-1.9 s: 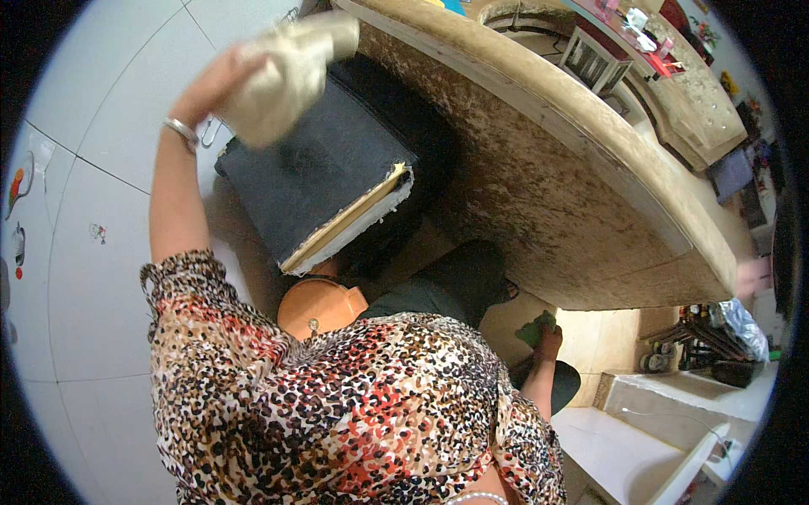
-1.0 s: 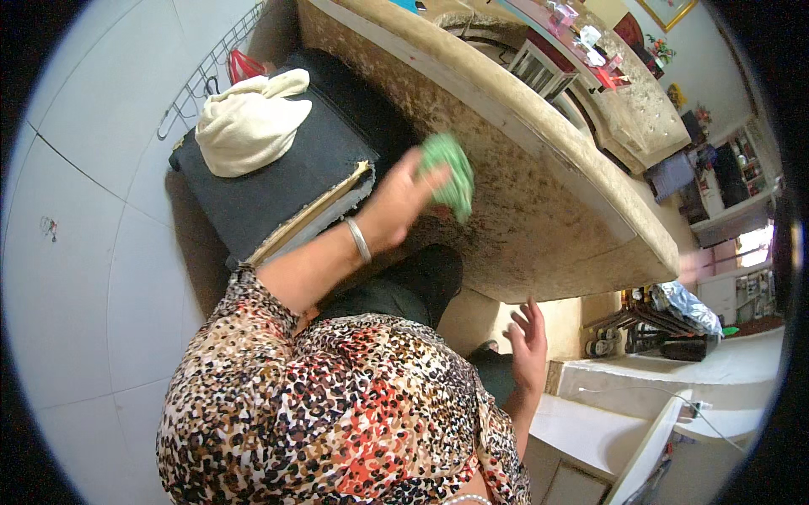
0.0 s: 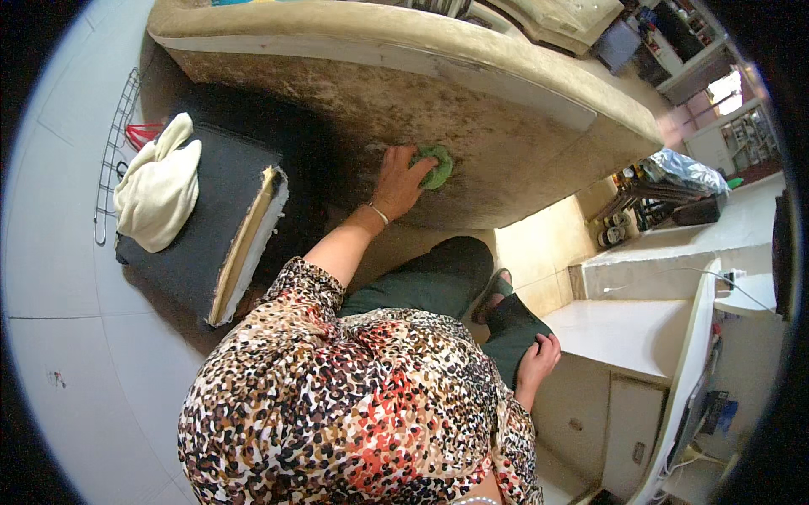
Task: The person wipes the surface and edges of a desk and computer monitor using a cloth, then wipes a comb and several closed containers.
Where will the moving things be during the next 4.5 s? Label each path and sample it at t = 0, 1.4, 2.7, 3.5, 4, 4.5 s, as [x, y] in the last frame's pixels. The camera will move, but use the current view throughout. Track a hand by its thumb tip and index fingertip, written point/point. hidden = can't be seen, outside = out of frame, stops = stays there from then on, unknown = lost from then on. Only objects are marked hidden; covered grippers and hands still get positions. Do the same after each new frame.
green cleaning cloth: [434, 165] [506, 229] [551, 224] [471, 237] [597, 171] [540, 197]
left hand: [419, 181]/[432, 159] [494, 236]/[518, 204] [543, 129]/[566, 98] [534, 92]/[568, 49] [522, 87]/[563, 43] [480, 79]/[521, 33]
right hand: [537, 345]/[540, 336] [513, 281]/[532, 264] [546, 223]/[559, 211] [473, 233]/[485, 223] [573, 172]/[607, 170] [545, 202]/[561, 204]

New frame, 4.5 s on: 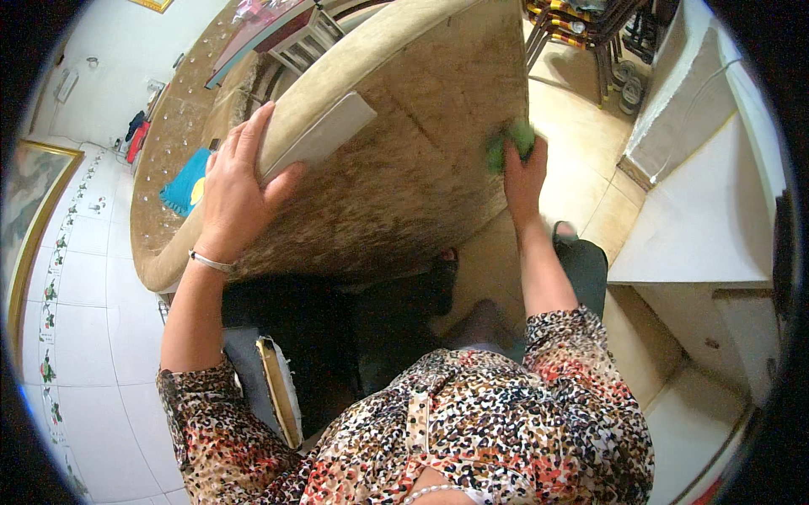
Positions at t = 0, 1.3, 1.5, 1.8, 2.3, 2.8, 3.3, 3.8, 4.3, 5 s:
green cleaning cloth: [508, 144] [506, 162] [513, 141] [506, 30] [495, 107] [478, 174] [418, 143] [426, 184] [441, 193] [389, 200]
left hand: [296, 155]/[276, 93] [305, 155]/[283, 83] [310, 148]/[289, 78] [318, 145]/[296, 76] [319, 141]/[293, 80] [323, 137]/[299, 75] [333, 119]/[306, 65] [335, 117]/[304, 68] [350, 104]/[311, 63] [210, 162]/[219, 163]
right hand: [516, 146]/[535, 133] [500, 167]/[518, 146] [506, 144]/[527, 124] [492, 41]/[516, 22] [488, 109]/[511, 84] [473, 187]/[477, 164] [414, 169]/[414, 138] [434, 191]/[439, 159] [441, 212]/[437, 191] [403, 209]/[396, 188]

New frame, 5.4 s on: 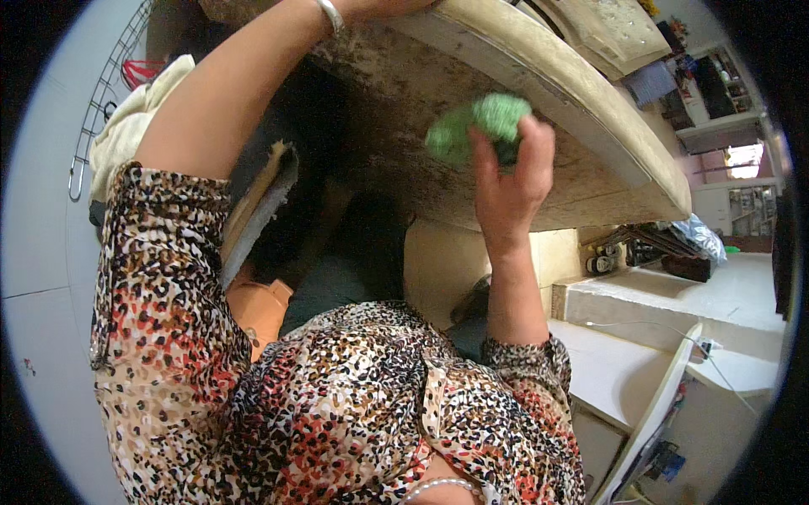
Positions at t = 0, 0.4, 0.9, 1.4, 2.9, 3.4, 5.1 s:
green cleaning cloth: [478, 126] [434, 168] [397, 95] [545, 169] [473, 169] [548, 228] [469, 198]
right hand: [472, 136]/[506, 121] [439, 174]/[455, 159] [400, 103]/[417, 74] [561, 180]/[584, 170] [473, 183]/[494, 161] [556, 228]/[568, 227] [486, 194]/[484, 190]

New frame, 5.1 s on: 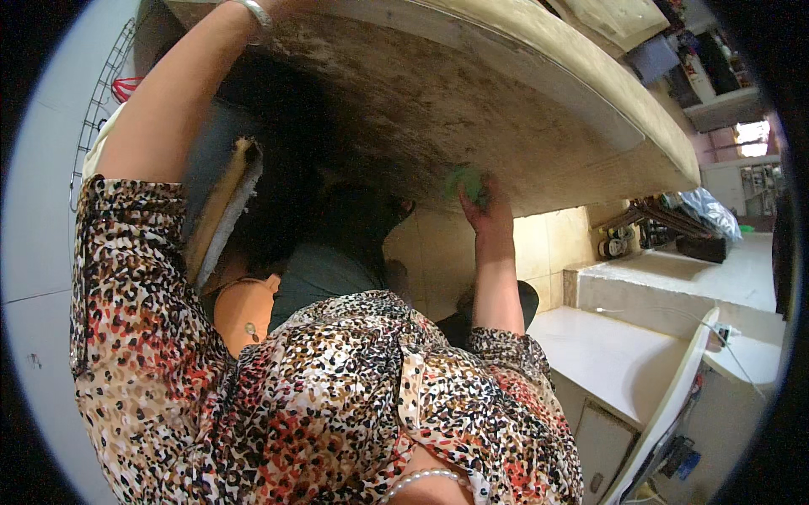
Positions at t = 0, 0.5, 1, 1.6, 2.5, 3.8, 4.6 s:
cream cloth: [99, 149] [99, 149] [99, 149] [99, 149] [99, 149] [99, 149] [153, 163]
green cleaning cloth: [465, 184] [447, 186] [587, 166] [522, 197] [523, 189] [397, 159] [392, 165]
left hand: outside outside [608, 94]/[650, 86] [662, 116]/[693, 106] [651, 111]/[687, 121] [345, 260]/[346, 237] [174, 164]/[143, 151]
right hand: [482, 179]/[481, 175] [458, 180]/[468, 169] [562, 158]/[598, 157] [503, 192]/[526, 200] [502, 183]/[527, 183] [408, 117]/[419, 98] [392, 132]/[391, 98]

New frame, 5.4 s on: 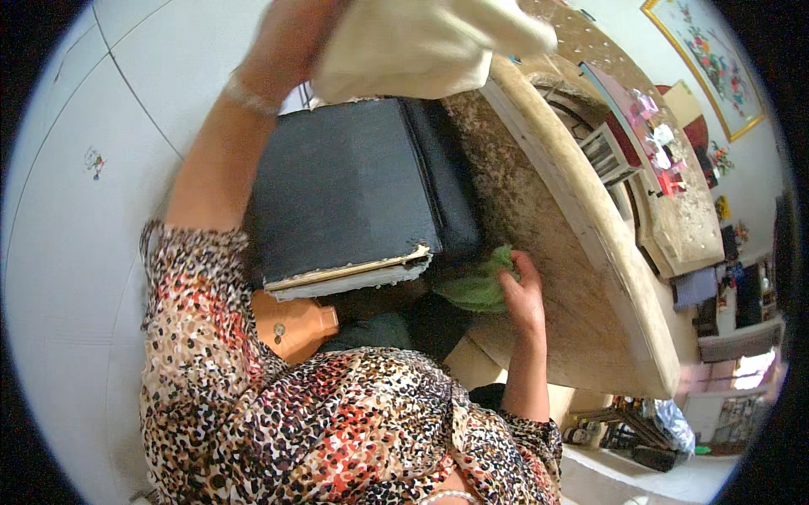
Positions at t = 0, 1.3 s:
cream cloth: [417, 44] [641, 246]
green cleaning cloth: [478, 284] [452, 302]
left hand: outside [351, 88]/[332, 101]
right hand: [498, 271]/[504, 252] [452, 269]/[461, 247]

